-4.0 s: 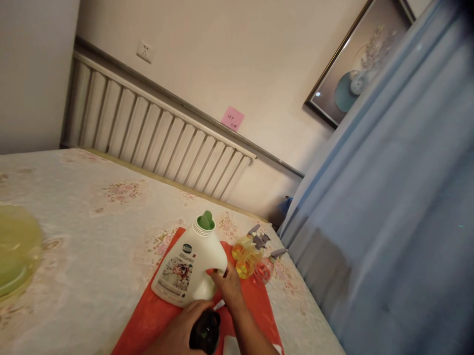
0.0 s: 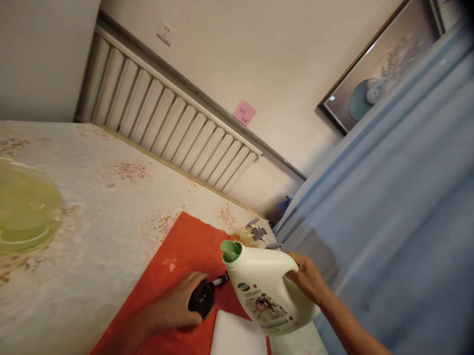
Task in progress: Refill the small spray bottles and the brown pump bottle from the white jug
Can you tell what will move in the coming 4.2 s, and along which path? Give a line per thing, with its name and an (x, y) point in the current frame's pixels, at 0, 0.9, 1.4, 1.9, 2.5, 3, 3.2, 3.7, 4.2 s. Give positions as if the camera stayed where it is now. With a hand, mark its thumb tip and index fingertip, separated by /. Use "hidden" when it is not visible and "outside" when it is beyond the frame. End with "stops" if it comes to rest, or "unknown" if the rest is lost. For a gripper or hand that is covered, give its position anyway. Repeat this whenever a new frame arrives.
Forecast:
white detergent jug with green spout: (271, 287) (276, 304) (274, 304) (273, 300) (272, 297) stops
right hand: (284, 269)/(286, 272) (296, 287)/(292, 290) (295, 285)/(288, 288) (294, 284)/(286, 285) (294, 281)/(284, 282) (295, 281)/(284, 280) stops

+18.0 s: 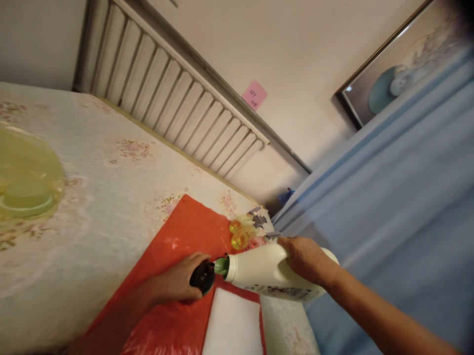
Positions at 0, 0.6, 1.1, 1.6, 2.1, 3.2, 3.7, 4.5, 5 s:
right hand: (293, 254)/(283, 255) (293, 254)/(283, 255) (293, 253)/(284, 255) (293, 253)/(284, 255) (292, 252)/(283, 254) (291, 251)/(283, 253) (292, 251)/(282, 253) (292, 262)/(282, 261) (279, 261)/(279, 261)

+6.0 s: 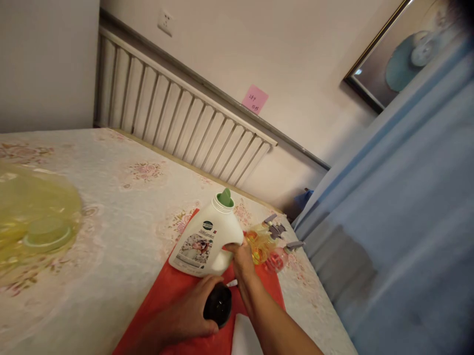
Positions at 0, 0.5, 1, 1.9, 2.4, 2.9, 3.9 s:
black pump head with white tube: (233, 283) (239, 280) (250, 282) outside outside outside (256, 303)
left hand: (212, 328)/(227, 290) (209, 333)/(221, 273) (209, 326)/(216, 276) unknown
right hand: (226, 243)/(226, 236) (244, 281)/(237, 268) (253, 283)/(247, 281) (301, 351)/(287, 326) (320, 338)/(291, 329) (308, 341)/(289, 307) (237, 299)/(237, 298)

